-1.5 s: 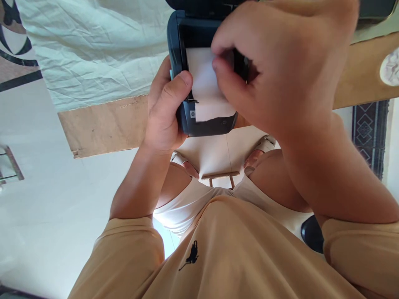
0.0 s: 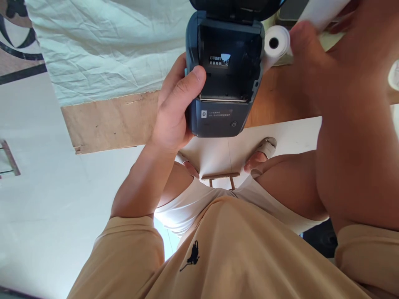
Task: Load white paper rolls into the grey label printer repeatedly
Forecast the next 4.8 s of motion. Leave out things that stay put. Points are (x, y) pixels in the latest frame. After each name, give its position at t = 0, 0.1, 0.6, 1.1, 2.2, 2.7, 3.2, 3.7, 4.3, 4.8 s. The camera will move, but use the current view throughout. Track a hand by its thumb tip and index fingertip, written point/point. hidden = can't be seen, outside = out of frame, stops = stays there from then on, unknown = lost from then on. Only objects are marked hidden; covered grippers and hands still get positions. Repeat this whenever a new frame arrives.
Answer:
grey label printer: (223, 75) (224, 74) (225, 70) (226, 72) (227, 70) (226, 68) (223, 80) (213, 80) (227, 68) (226, 71)
white paper roll with wide core: (321, 12) (308, 19) (316, 8) stops
white paper roll with narrow core: (274, 47) (274, 47) (270, 47) (274, 69) (272, 79) (300, 55) (237, 55) (231, 80) (226, 83) (231, 108)
left hand: (194, 55)/(211, 66) (197, 56)/(213, 65) (200, 60)/(221, 56) (200, 61)/(221, 50) (200, 61)/(222, 48) (195, 59)/(216, 52) (200, 58)/(219, 56) (198, 67)/(210, 71) (224, 111)/(214, 36) (214, 115)/(198, 31)
right hand: (296, 44)/outside (293, 51)/(315, 1) (273, 80)/(268, 26) (271, 88)/(267, 54) (267, 99)/(267, 63) (285, 80)/(302, 12) (254, 54)/(236, 34) (241, 89)/(226, 77) (234, 125)/(219, 97) (283, 59)/(264, 54)

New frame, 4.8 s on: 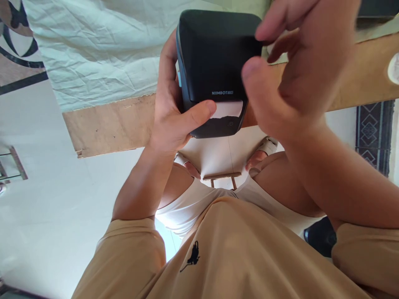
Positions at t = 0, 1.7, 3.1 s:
white paper roll with narrow core: (226, 109) (218, 110) (217, 109)
left hand: (207, 117)/(188, 35) (172, 66)/(200, 44) (170, 56)/(212, 69)
right hand: (268, 61)/(253, 55) (235, 84)/(240, 7) (232, 82)/(238, 9)

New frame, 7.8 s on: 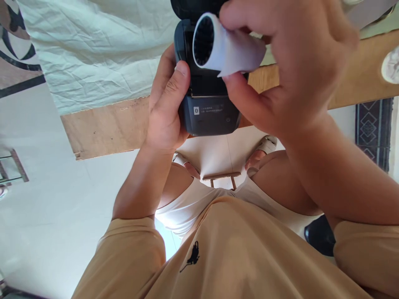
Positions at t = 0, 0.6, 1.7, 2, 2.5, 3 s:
white paper roll with wide core: (228, 47) (205, 80) (217, 112) (209, 113) (211, 109) (214, 113)
left hand: (181, 57)/(212, 50) (178, 63)/(205, 55) (210, 114)/(201, 57) (201, 105)/(197, 52) (198, 85)/(196, 48) (166, 61)/(198, 48)
right hand: (245, 63)/(225, 16) (230, 89)/(226, 65) (290, 17)/outside (227, 86)/(225, 25) (226, 82)/(226, 22) (231, 89)/(232, 12)

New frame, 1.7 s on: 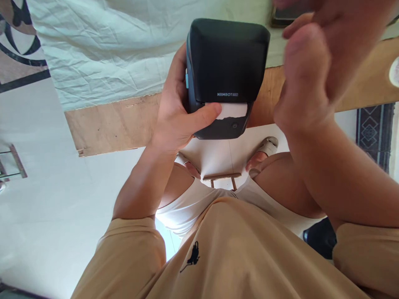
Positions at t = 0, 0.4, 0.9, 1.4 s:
left hand: (219, 112)/(213, 55) (212, 103)/(208, 49) (210, 82)/(208, 45) (178, 58)/(211, 45)

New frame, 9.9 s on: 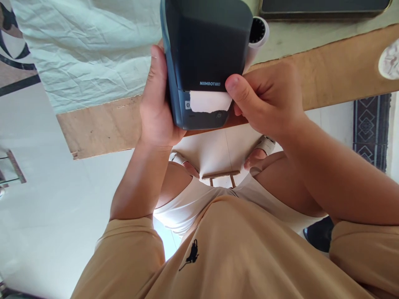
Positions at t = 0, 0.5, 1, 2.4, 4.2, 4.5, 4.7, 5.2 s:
grey label printer: (204, 63) (203, 63) (205, 60) (203, 69) (206, 68) (206, 68) (206, 71) (205, 79)
white paper roll with wide core: (257, 39) (257, 39) (257, 39) (257, 39) (265, 62) (265, 61) (254, 60) (216, 55)
white paper roll with narrow core: (209, 101) (206, 102) (207, 98) hidden (324, 10) stops
left hand: (153, 39)/(216, 45) (152, 42)/(204, 46) unknown

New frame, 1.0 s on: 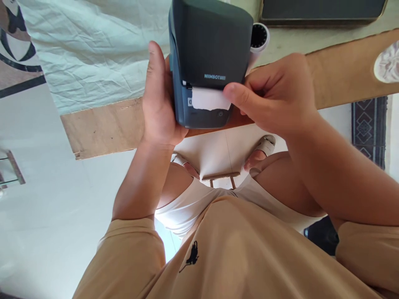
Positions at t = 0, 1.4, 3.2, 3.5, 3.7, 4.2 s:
grey label printer: (209, 63) (207, 71) (210, 71) (210, 71) (209, 74) (209, 81)
white paper roll with wide core: (258, 43) (258, 43) (266, 65) (266, 65) (255, 63) (220, 58)
white paper roll with narrow core: (210, 99) hidden (321, 17) stops

